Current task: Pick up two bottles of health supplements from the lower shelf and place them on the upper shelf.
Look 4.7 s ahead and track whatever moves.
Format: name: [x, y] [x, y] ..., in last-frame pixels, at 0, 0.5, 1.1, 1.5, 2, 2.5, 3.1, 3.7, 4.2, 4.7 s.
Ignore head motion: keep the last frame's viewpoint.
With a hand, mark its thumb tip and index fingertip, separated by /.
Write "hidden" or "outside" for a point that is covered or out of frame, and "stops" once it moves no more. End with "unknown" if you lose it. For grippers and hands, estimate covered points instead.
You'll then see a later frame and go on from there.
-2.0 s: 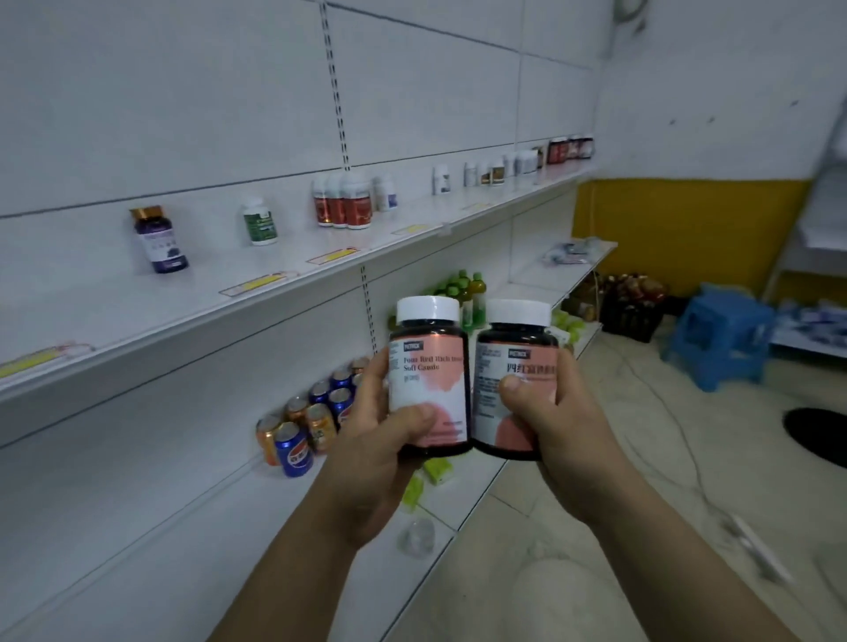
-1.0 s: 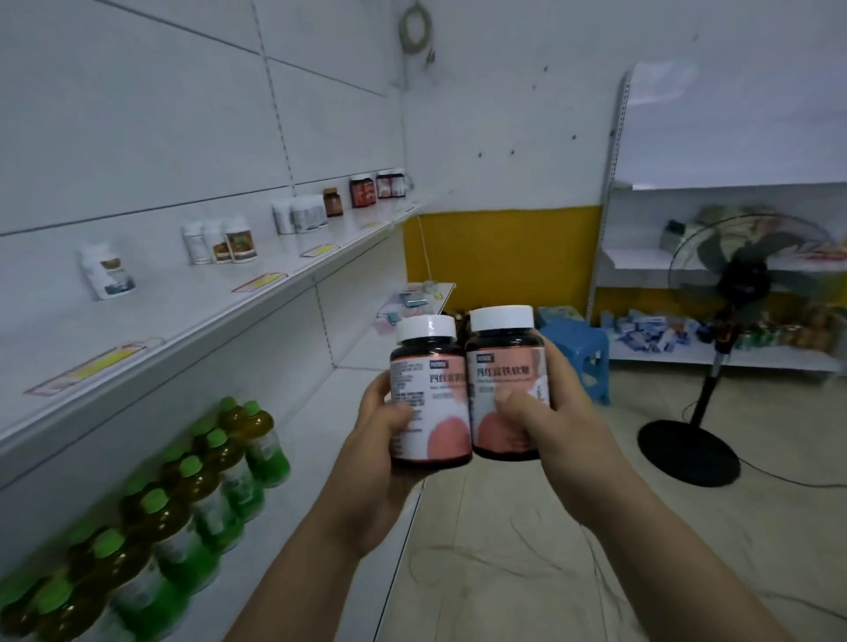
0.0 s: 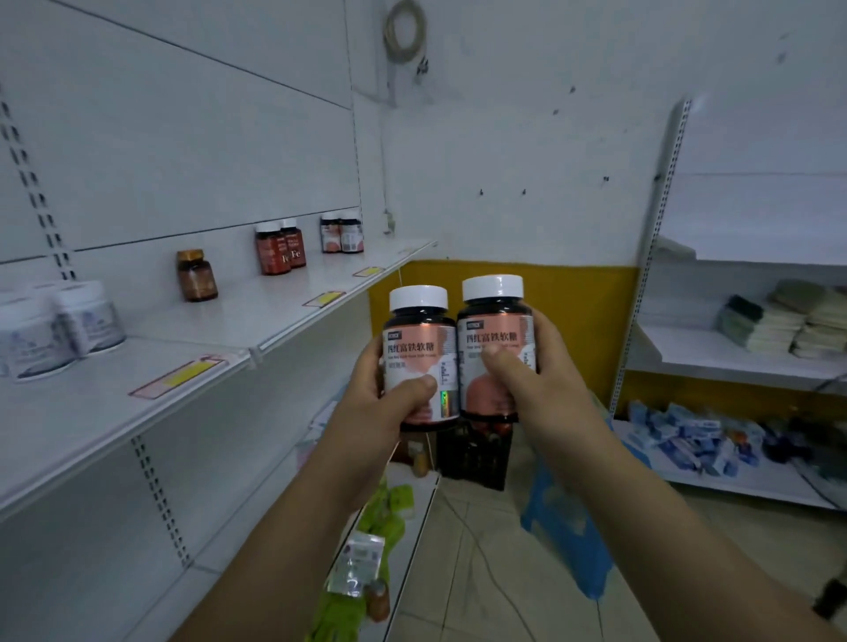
dark bottle with pink label and white cap: [420, 357] [442, 242] [406, 229] [401, 225] [399, 220] [396, 222] [391, 209] hidden hidden hidden
dark bottle with pink label and white cap: [495, 348] [481, 233] [413, 220] [383, 225] [370, 227] [366, 228] hidden hidden hidden hidden
left hand: [427, 381]/[419, 333] [451, 253]/[425, 224] [405, 242]/[381, 221] [394, 240]/[372, 218] [384, 238]/[365, 213] [381, 234]/[351, 213] [355, 254]/[318, 235] [293, 580]/outside unknown
right hand: [486, 341]/[506, 296] [472, 229]/[483, 209] [408, 220]/[410, 205] [381, 227]/[377, 213] [367, 230]/[358, 217] [371, 228]/[352, 215] [330, 214]/[297, 196] [190, 584]/outside unknown

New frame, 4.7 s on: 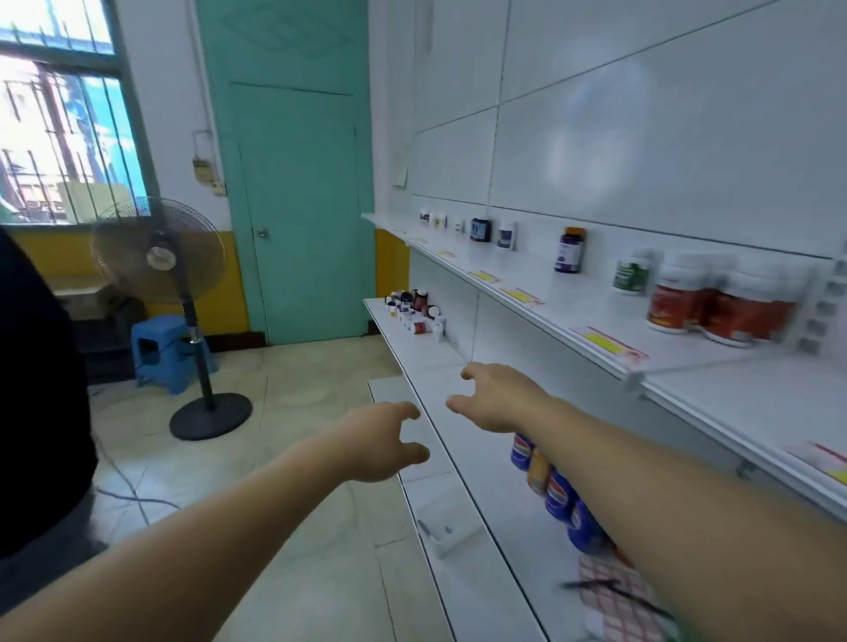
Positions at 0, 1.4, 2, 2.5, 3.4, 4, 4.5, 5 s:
white bottle with blue-striped label: hidden [408, 318] [408, 318] [399, 320] [364, 240] [337, 243] [340, 258] [404, 267]
white bottle with blue-striped label: hidden [413, 323] [413, 323] [404, 326] [365, 245] [320, 243] [308, 247] [368, 255]
left hand: [431, 446]/[420, 404] [370, 302]/[375, 299] [394, 314]/[405, 308] [394, 320]/[399, 319] [360, 236]/[371, 237] [336, 238]/[337, 234] [340, 245]/[341, 251] [405, 249]/[402, 250]
right hand: [447, 396]/[462, 370] [392, 302]/[406, 306] [401, 312]/[411, 316] [396, 318]/[406, 323] [360, 247]/[365, 236] [320, 233]/[324, 234] [306, 233]/[314, 236] [367, 232]/[380, 241]

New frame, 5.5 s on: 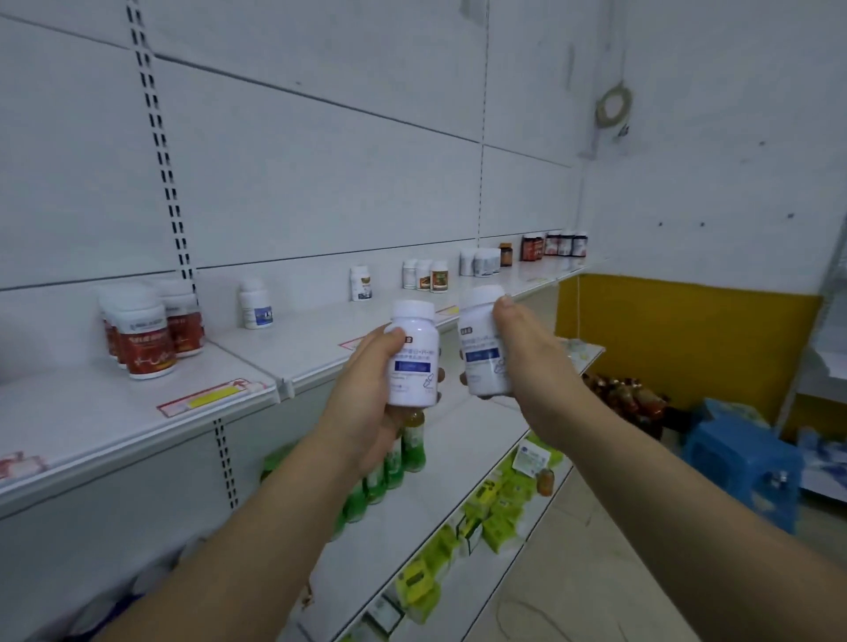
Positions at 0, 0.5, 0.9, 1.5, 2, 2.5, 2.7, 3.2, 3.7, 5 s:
white bottle with blue-striped label: [413, 353] [375, 292] [314, 314] [292, 305] [277, 303] [287, 300] [287, 300] hidden hidden hidden
white bottle with blue-striped label: [484, 340] [419, 282] [353, 285] [315, 291] [298, 289] [308, 291] [308, 291] hidden hidden hidden
left hand: [403, 333]/[421, 328] [375, 283]/[381, 271] [323, 313]/[305, 296] [294, 313]/[269, 283] [279, 310]/[257, 296] [287, 298]/[242, 276] [263, 292]/[229, 271] outside unknown
right hand: [497, 292]/[471, 314] [416, 256]/[403, 269] [332, 287]/[328, 276] [297, 299]/[289, 283] [283, 299]/[277, 276] [275, 261]/[266, 239] [232, 248]/[214, 224] outside unknown

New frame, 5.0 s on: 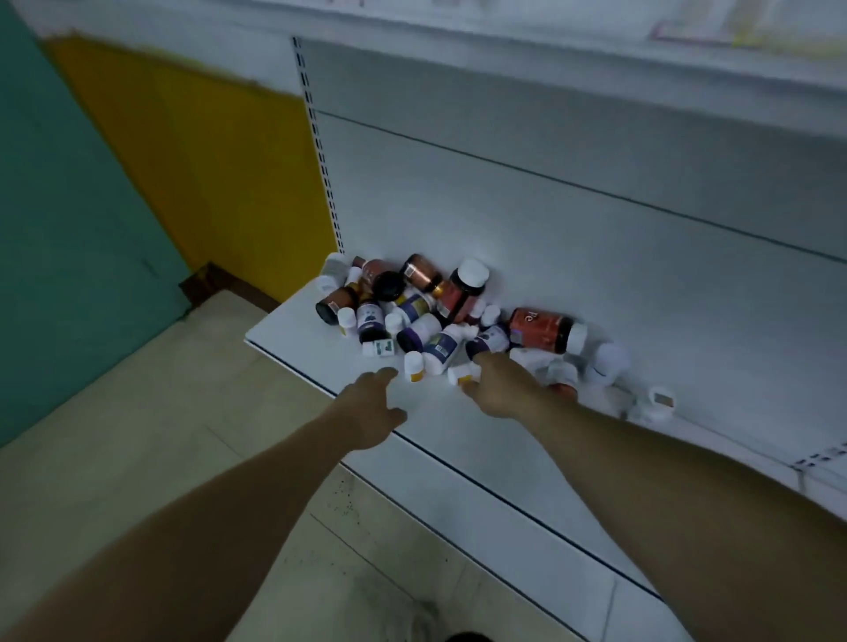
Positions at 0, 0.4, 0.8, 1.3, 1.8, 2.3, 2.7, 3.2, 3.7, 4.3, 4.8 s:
small white bottle with yellow label: [414, 367] [413, 367] [355, 334] outside hidden outside outside outside stops
small white bottle with yellow label: [463, 375] [460, 385] [410, 378] hidden hidden outside outside outside stops
left hand: [406, 409]/[394, 364] [416, 375]/[417, 353] [353, 327]/[376, 298] unknown
right hand: [461, 382]/[475, 364] [464, 395]/[463, 367] [421, 347]/[411, 355] unknown

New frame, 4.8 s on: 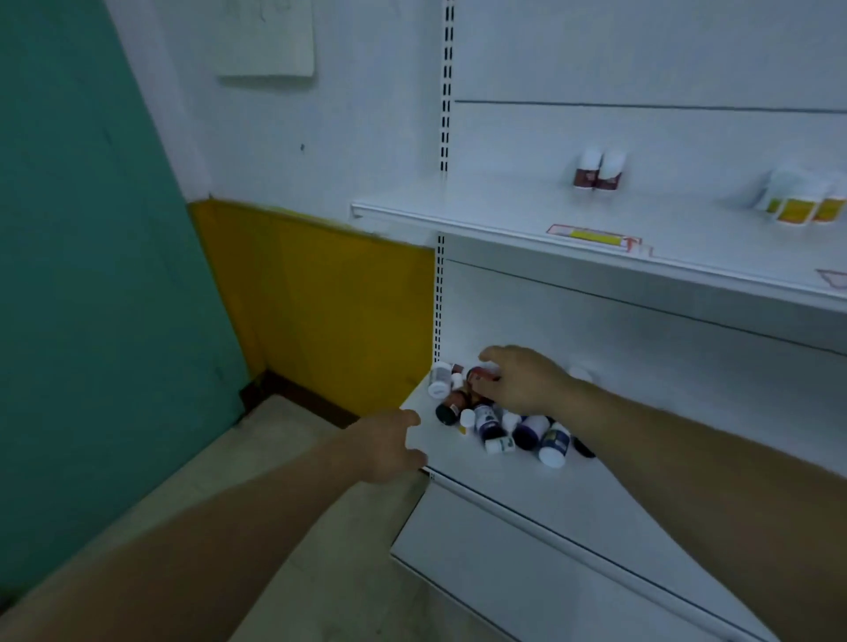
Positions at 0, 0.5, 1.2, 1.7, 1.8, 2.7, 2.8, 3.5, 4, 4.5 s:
small white bottle with yellow label: [466, 422] [466, 422] [466, 421] [461, 349] [473, 333] outside outside outside outside outside
small white bottle with green label: [499, 445] [499, 445] [508, 443] [531, 385] [550, 372] hidden outside outside outside outside
left hand: [430, 455]/[417, 417] [465, 438]/[463, 407] [465, 412]/[472, 406] [457, 355]/[476, 313] [472, 341]/[491, 292] outside outside outside outside outside
right hand: [471, 380]/[478, 364] [506, 439]/[514, 425] [503, 440]/[508, 437] [543, 375]/[522, 357] [561, 356]/[537, 341] unknown

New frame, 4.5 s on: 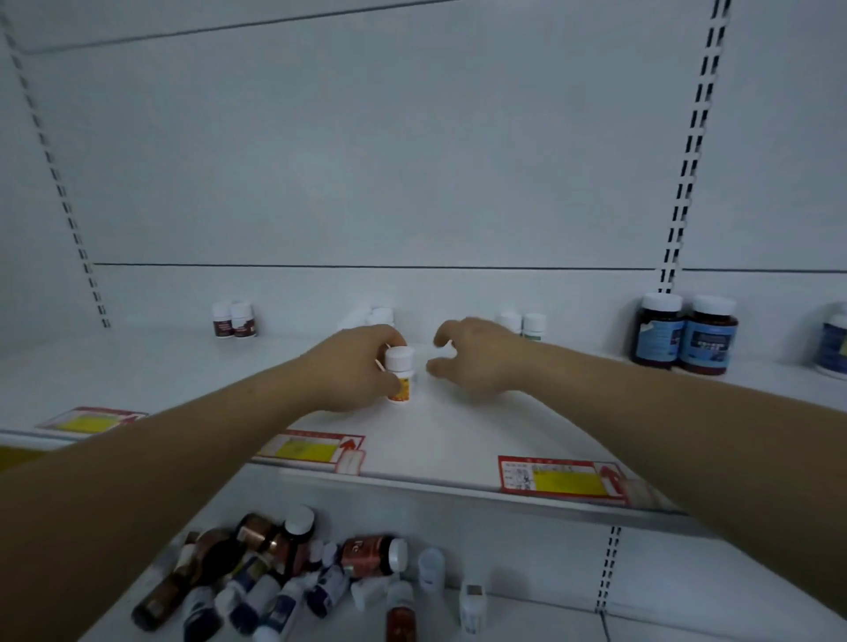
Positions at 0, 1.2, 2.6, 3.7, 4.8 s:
small white bottle with yellow label: [398, 375] [353, 341] hidden hidden hidden
purple bottle with gold cap: [200, 614] [200, 614] [200, 614] [185, 637] [59, 631]
purple bottle with gold cap: [254, 602] [254, 602] [254, 602] [248, 635] outside
left hand: [405, 386]/[408, 358] [372, 348]/[366, 310] outside outside/[177, 639] outside/[76, 601]
right hand: [425, 359]/[435, 335] [373, 397]/[403, 367] [174, 634]/[210, 613] outside/[243, 621] outside/[132, 619]

